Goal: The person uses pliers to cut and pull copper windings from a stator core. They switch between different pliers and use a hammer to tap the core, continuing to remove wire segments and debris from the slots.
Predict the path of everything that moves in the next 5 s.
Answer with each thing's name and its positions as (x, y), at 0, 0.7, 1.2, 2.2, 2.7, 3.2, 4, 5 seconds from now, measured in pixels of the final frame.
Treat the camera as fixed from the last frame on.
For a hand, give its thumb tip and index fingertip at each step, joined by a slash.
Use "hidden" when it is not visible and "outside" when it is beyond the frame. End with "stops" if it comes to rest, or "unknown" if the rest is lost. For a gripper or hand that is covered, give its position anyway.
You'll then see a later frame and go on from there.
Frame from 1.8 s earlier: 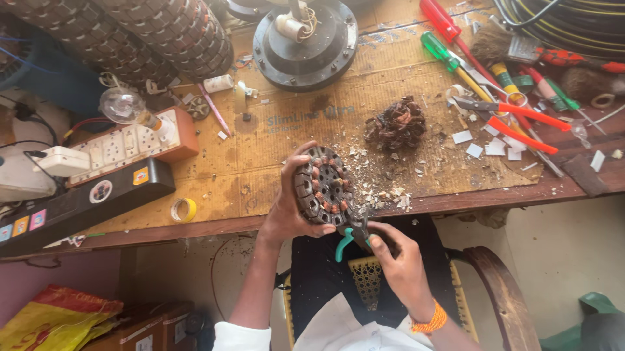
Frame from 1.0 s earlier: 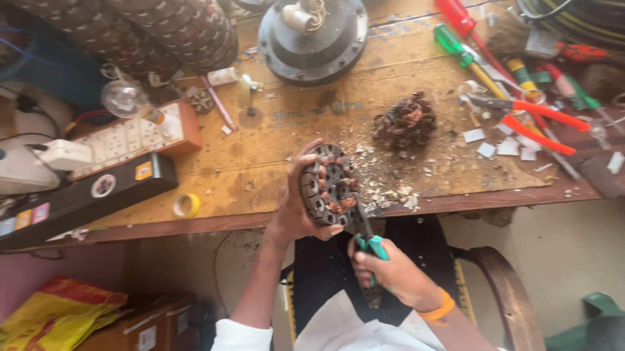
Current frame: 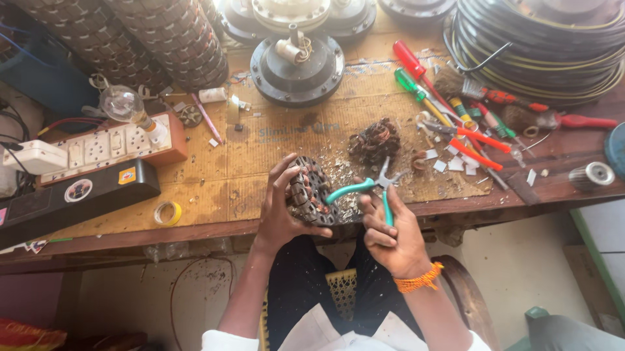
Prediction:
teal-handled pliers: (380, 186) (358, 238) (357, 233) (344, 235) (351, 238) (386, 174) (384, 208) (340, 240)
small copper coil piece: hidden hidden hidden (333, 207) (333, 212) (399, 143) (389, 138) (389, 138)
left hand: (333, 235)/(299, 168) (327, 231)/(296, 164) (327, 232)/(298, 163) (318, 240)/(297, 170) (323, 239)/(299, 171) (326, 223)/(289, 169) (302, 222)/(269, 148) (309, 239)/(292, 164)
right hand: (391, 186)/(363, 184) (375, 243)/(365, 228) (372, 232)/(360, 218) (362, 245)/(331, 232) (350, 252)/(349, 250) (385, 171)/(368, 178) (373, 216)/(364, 206) (340, 246)/(337, 227)

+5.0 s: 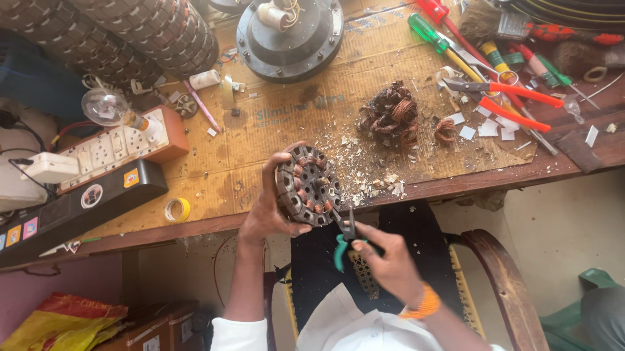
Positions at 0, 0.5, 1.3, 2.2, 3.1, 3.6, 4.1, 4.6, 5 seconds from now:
teal-handled pliers: (349, 233) (347, 231) (368, 222) (386, 226) (365, 221) (356, 224) (344, 231) (344, 229) (338, 225)
small copper coil piece: (325, 207) (327, 202) (367, 192) (407, 138) stops
small copper coil piece: hidden hidden hidden hidden hidden hidden (314, 202) (321, 202) (327, 197)
left hand: (313, 235)/(288, 155) (309, 233)/(285, 156) (318, 231)/(286, 157) (309, 227)/(275, 150) (308, 223)/(274, 150) (309, 227)/(276, 152) (304, 233)/(276, 155) stops
right hand: (348, 241)/(346, 218) (341, 241)/(342, 216) (350, 222)/(356, 224) (380, 242)/(378, 230) (397, 230)/(377, 222) (392, 223)/(370, 223) (366, 239)/(355, 227) (347, 249)/(341, 224) (335, 233)/(337, 226)

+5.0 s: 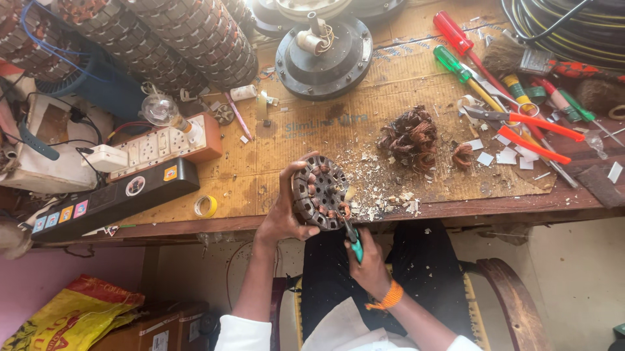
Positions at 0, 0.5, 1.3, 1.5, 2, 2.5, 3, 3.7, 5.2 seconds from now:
round metal stator core: (321, 193) (319, 191) (322, 193) (323, 188) (323, 188) (323, 191) (323, 189) (323, 189) (310, 176)
teal-handled pliers: (353, 237) (378, 196) (398, 238) (369, 247) (366, 236) (359, 239) (357, 238) (360, 237) (382, 199)
small copper coil piece: (345, 209) (386, 149) hidden hidden hidden hidden hidden hidden hidden
left hand: (322, 235)/(302, 162) (320, 232)/(300, 162) (327, 236)/(307, 161) (328, 231)/(305, 160) (330, 235)/(303, 160) (330, 239)/(303, 165) (329, 235)/(299, 161) (331, 232)/(303, 163) (315, 228)/(277, 151)
right hand: (349, 244)/(351, 238) (384, 205)/(363, 211) (400, 254)/(405, 221) (385, 251)/(376, 233) (383, 239)/(371, 227) (360, 259)/(357, 238) (351, 255)/(352, 257) (372, 257)/(336, 247) (394, 198)/(363, 201)

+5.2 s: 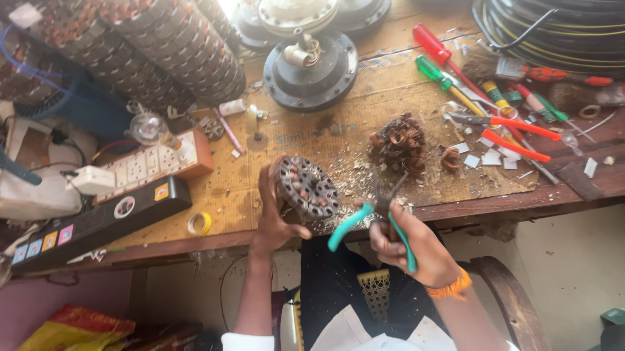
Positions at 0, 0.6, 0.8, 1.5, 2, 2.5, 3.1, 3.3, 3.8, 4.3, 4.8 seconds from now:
round metal stator core: (307, 188) (315, 196) (315, 197) (311, 202) (313, 207) (312, 208) (306, 208) (306, 207) (307, 210) (312, 197) (310, 197)
teal-handled pliers: (379, 208) (362, 243) (361, 240) (351, 247) (352, 257) (351, 246) (390, 191) (383, 171) (375, 232) (356, 245) (343, 243)
small copper coil piece: hidden hidden hidden (331, 219) (335, 223) (341, 224) (407, 142) (393, 134) (362, 129) stops
left hand: (314, 240)/(273, 164) (305, 242)/(291, 178) (314, 240)/(295, 181) (315, 240)/(291, 186) (317, 246)/(296, 191) (320, 247)/(297, 193) (316, 240)/(296, 186) (312, 241)/(293, 185) (326, 250)/(297, 190) (326, 243)/(298, 181) (326, 241)/(293, 185)
right hand: (391, 207)/(360, 211) (373, 241)/(369, 223) (373, 243)/(367, 224) (357, 256)/(349, 242) (363, 266)/(337, 267) (347, 250)/(352, 238) (397, 189)/(378, 203) (401, 172)/(361, 168) (379, 241)/(381, 217) (367, 248)/(358, 232) (351, 247)/(346, 228)

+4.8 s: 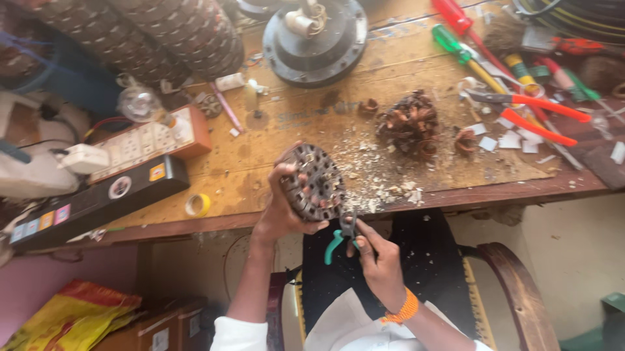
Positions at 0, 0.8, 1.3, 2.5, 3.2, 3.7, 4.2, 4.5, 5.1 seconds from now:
round metal stator core: (312, 182) (313, 182) (314, 182) (312, 190) (315, 185) (315, 186) (315, 189) (315, 195) (311, 188)
teal-handled pliers: (347, 230) (346, 228) (343, 230) (393, 229) (357, 237) (350, 233) (352, 236) (352, 237) (378, 196)
small copper coil piece: hidden (329, 201) (335, 204) (373, 153) stops
small copper coil piece: hidden hidden hidden hidden hidden hidden (335, 207) (339, 208) (389, 138)
left hand: (329, 228)/(294, 170) (326, 227)/(293, 163) (330, 224)/(293, 167) (329, 235)/(293, 170) (325, 231)/(296, 154) (327, 232)/(294, 160) (327, 237)/(298, 164) (327, 240)/(299, 168) (330, 230)/(293, 166)
right hand: (355, 235)/(350, 214) (353, 255)/(336, 237) (341, 237)/(345, 221) (397, 244)/(399, 219) (370, 243)/(359, 226) (353, 247)/(352, 222) (351, 255)/(345, 239) (344, 245)/(354, 237) (381, 197)/(363, 207)

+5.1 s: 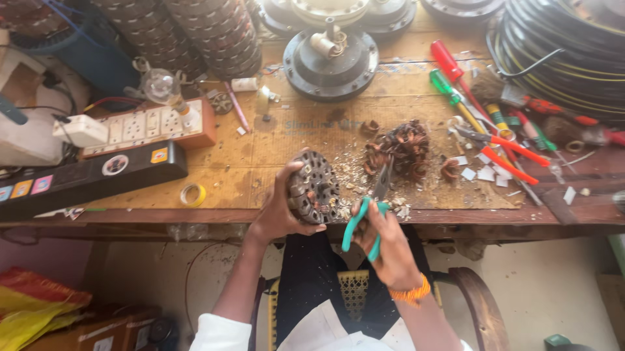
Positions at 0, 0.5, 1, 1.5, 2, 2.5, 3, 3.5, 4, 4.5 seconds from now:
round metal stator core: (313, 188) (306, 177) (313, 180) (314, 182) (315, 183) (312, 184) (310, 179) (310, 175) (315, 178) (318, 178)
teal-handled pliers: (374, 202) (382, 184) (361, 237) (345, 233) (339, 238) (329, 239) (378, 211) (389, 178) (371, 231) (344, 224)
small copper coil piece: hidden hidden hidden hidden (332, 201) (327, 205) (398, 167) hidden hidden hidden
left hand: (325, 230)/(300, 166) (308, 220)/(283, 140) (328, 222)/(297, 157) (327, 226)/(297, 156) (323, 227)/(299, 157) (321, 229)/(297, 160) (327, 219)/(297, 163) (316, 217)/(292, 146) (329, 221)/(296, 157) (331, 222)/(297, 156)
right hand: (378, 202)/(359, 211) (403, 184)/(366, 177) (371, 244)/(369, 218) (359, 237)/(354, 221) (344, 250)/(327, 237) (317, 250)/(322, 245) (368, 215)/(355, 221) (400, 185)/(375, 183) (383, 236)/(380, 213) (357, 226)/(354, 216)

